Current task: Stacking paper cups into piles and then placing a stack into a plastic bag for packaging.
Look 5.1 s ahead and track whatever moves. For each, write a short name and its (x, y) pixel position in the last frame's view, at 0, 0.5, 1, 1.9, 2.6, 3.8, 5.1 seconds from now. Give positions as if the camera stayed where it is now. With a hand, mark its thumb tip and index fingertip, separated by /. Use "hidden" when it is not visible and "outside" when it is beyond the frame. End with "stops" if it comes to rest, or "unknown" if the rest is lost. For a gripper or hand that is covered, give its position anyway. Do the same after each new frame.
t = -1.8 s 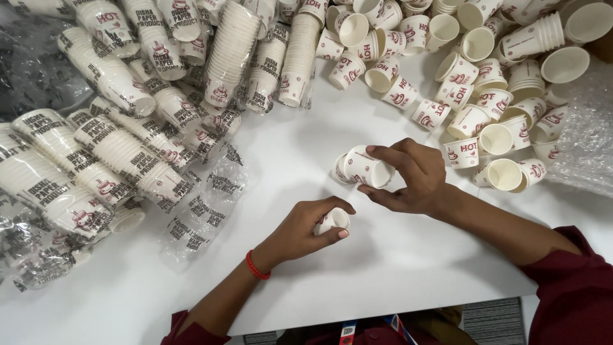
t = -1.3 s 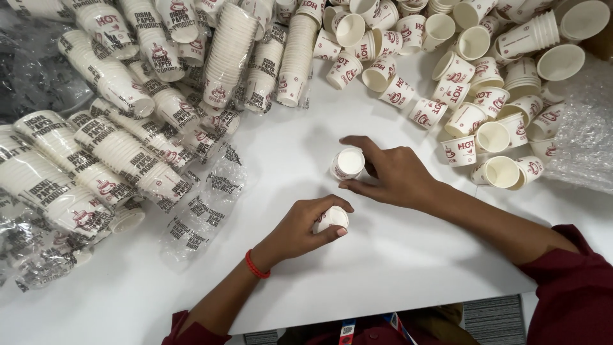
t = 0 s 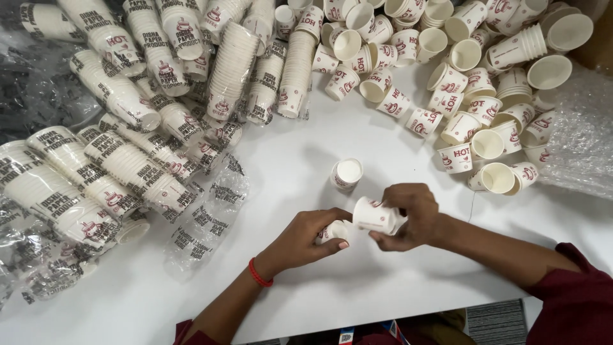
white printed paper cup: (375, 216) (379, 172) (359, 176) (351, 171) (351, 171) hidden hidden
white printed paper cup: hidden hidden hidden hidden (349, 231) (367, 161) (350, 181)
right hand: (369, 231)/(384, 202) (374, 183)/(388, 149) (356, 190)/(358, 159) (337, 249)/(334, 223) (345, 247)/(353, 218) (370, 172)/(377, 142) (348, 231)/(345, 211)

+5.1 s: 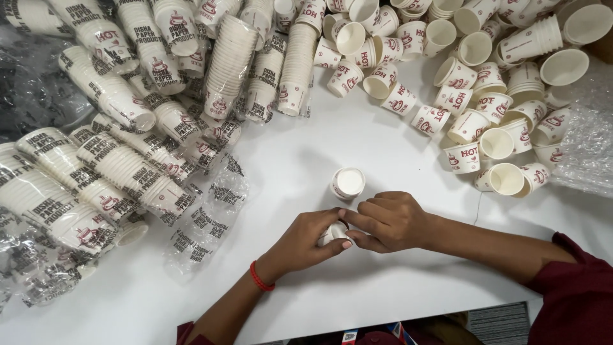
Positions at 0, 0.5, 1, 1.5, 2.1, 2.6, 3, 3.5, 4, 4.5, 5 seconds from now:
short stack of paper cups: (335, 235) (335, 235) (327, 222) (329, 223) (345, 230) (336, 229) (332, 232) (329, 229) (341, 229) (341, 228) (332, 226)
white printed paper cup: hidden hidden (348, 223) (358, 221) (346, 176) (344, 178) (344, 178) (344, 178) (344, 178) hidden hidden
white printed paper cup: hidden hidden hidden hidden hidden hidden (349, 233) (359, 229) (370, 181) (344, 176) (344, 176)
left hand: (352, 244)/(349, 219) (350, 250)/(350, 214) (345, 236)/(345, 205) (347, 238)/(346, 204) (353, 249)/(352, 216) (346, 238)/(349, 216) (347, 239)/(348, 219) (344, 240)/(348, 217) (347, 242)/(349, 217) (347, 239)/(349, 216) (343, 230)/(345, 215)
right hand: (348, 231)/(344, 210) (339, 261)/(332, 232) (343, 242)/(353, 208) (351, 235)/(360, 204) (347, 192)/(336, 165) (347, 244)/(342, 223) (344, 248)/(341, 221) (351, 242)/(354, 214) (358, 199)/(370, 166) (353, 215)/(359, 174) (346, 246)/(339, 219)

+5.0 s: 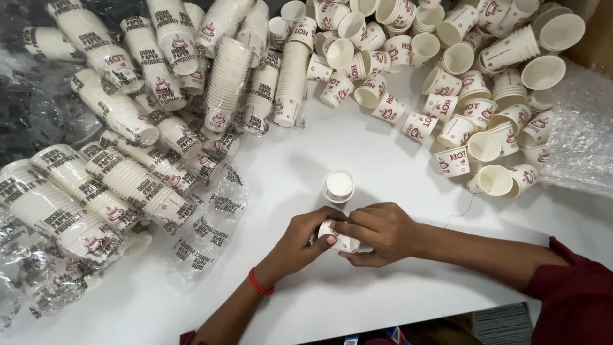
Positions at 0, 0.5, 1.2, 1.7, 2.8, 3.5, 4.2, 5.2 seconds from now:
short stack of paper cups: (329, 232) (339, 230) (347, 240) (338, 238) (336, 185) hidden hidden hidden
white printed paper cup: (345, 240) (379, 187) (337, 181) (334, 180) hidden hidden hidden hidden
short stack of HOT paper cups: hidden hidden hidden hidden hidden hidden (405, 145) (354, 163)
bunch of HOT paper cups: hidden hidden hidden hidden hidden (463, 101) hidden (427, 179)
left hand: (339, 234)/(341, 221) (333, 227)/(338, 216) (342, 241)/(345, 227) (332, 229)/(340, 218) (344, 206)/(329, 177) (345, 206)/(329, 178) (345, 208)/(330, 178) (283, 156)/(305, 155)
right hand: (342, 250)/(334, 224) (375, 205)/(383, 174) (335, 198)/(326, 165) (336, 254)/(333, 227) (357, 177)/(352, 136) (481, 77)/(484, 61) (443, 105)/(428, 63) (445, 192)/(408, 162)

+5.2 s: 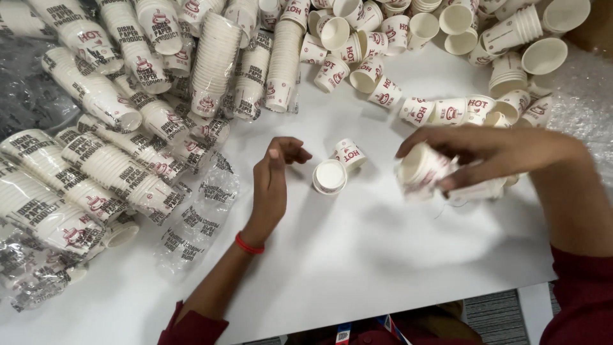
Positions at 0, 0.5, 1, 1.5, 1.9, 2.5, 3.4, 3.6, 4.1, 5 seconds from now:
short stack of HOT paper cups: (351, 154) (340, 125) (317, 124) (319, 115) (314, 122) (310, 115) (276, 126) (260, 157) (333, 248) (333, 246)
bunch of HOT paper cups: (424, 171) (371, 140) (349, 110) (371, 72) (332, 84) (335, 65) hidden hidden hidden hidden
left hand: (277, 148)/(300, 146) (342, 146)/(354, 108) (336, 134)/(323, 90) (334, 131)/(318, 103) (335, 135)/(317, 98) (332, 129)/(314, 110) (297, 123)/(278, 104) (289, 161)/(254, 140) (350, 258)/(337, 220) (344, 253)/(337, 222)
right hand: (443, 184)/(406, 153) (370, 150)/(355, 118) (341, 128)/(336, 86) (372, 54)/(372, 36) (320, 91)/(332, 63) (335, 73)/(340, 69) (325, 110)/(325, 100) (359, 125)/(359, 118) (347, 258)/(345, 241) (359, 252)/(350, 241)

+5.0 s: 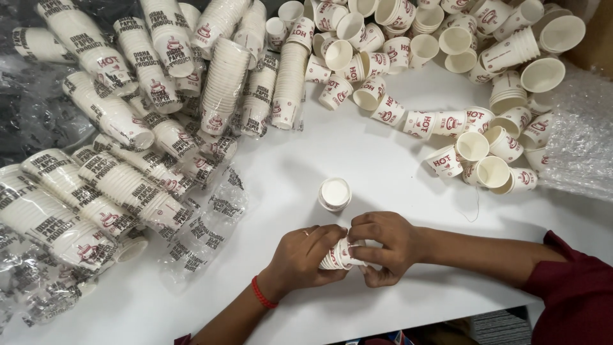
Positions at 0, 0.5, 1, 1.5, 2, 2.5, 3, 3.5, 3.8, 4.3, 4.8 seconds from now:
short stack of HOT paper cups: (336, 256) (334, 260) (345, 267) (327, 262) (326, 253) (338, 263) (335, 258) (321, 254) (320, 258) (323, 256) (334, 263)
white printed paper cup: (354, 253) (358, 228) (337, 189) (333, 188) (333, 188) (333, 188) hidden hidden hidden hidden hidden
white printed paper cup: hidden hidden hidden hidden (345, 241) (562, 79) (344, 180) (332, 187) (332, 187) (332, 187) hidden
white printed paper cup: hidden hidden hidden hidden hidden hidden hidden hidden (336, 254) (351, 236) (332, 179)
left hand: (347, 264)/(340, 232) (347, 266)/(339, 235) (353, 276)/(354, 242) (345, 270)/(336, 234) (346, 265)/(339, 224) (355, 276)/(352, 238) (353, 273)/(347, 233) (340, 271)/(337, 226) (336, 270)/(340, 219) (342, 272)/(342, 228) (352, 278)/(354, 237)
right hand: (361, 262)/(353, 251) (360, 234)/(375, 227) (339, 211)/(339, 185) (344, 273)/(341, 271) (358, 257)/(357, 254) (522, 97)/(560, 65) (346, 199)/(348, 162) (338, 268)/(334, 266) (344, 270)/(334, 268) (366, 247)/(365, 243) (339, 201)/(345, 166)

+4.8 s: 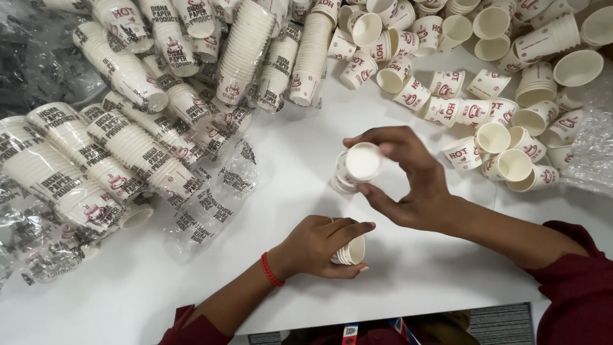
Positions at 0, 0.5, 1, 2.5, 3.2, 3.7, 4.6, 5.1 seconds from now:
tall stack of paper cups: (346, 178) (353, 171) (376, 162) (361, 195) (351, 184) (367, 173) (359, 209) (353, 200)
short stack of HOT paper cups: (349, 249) (351, 249) (314, 194) hidden (391, 259) (373, 241) hidden hidden
white printed paper cup: (362, 163) (360, 161) (389, 135) (369, 184) (330, 158) (364, 138) (339, 179) (327, 176)
left hand: (365, 266)/(372, 225) (368, 265)/(368, 228) (336, 207)/(320, 178) (340, 206)/(331, 173) (351, 272)/(349, 249) (387, 260)/(356, 221) (379, 261)/(359, 223) (309, 228)/(295, 200)
right hand: (365, 186)/(381, 150) (350, 195)/(357, 155) (367, 199)/(401, 110) (352, 224)/(388, 169) (375, 215)/(347, 155) (372, 202)/(374, 150) (364, 249)/(354, 194) (364, 223)/(345, 190)

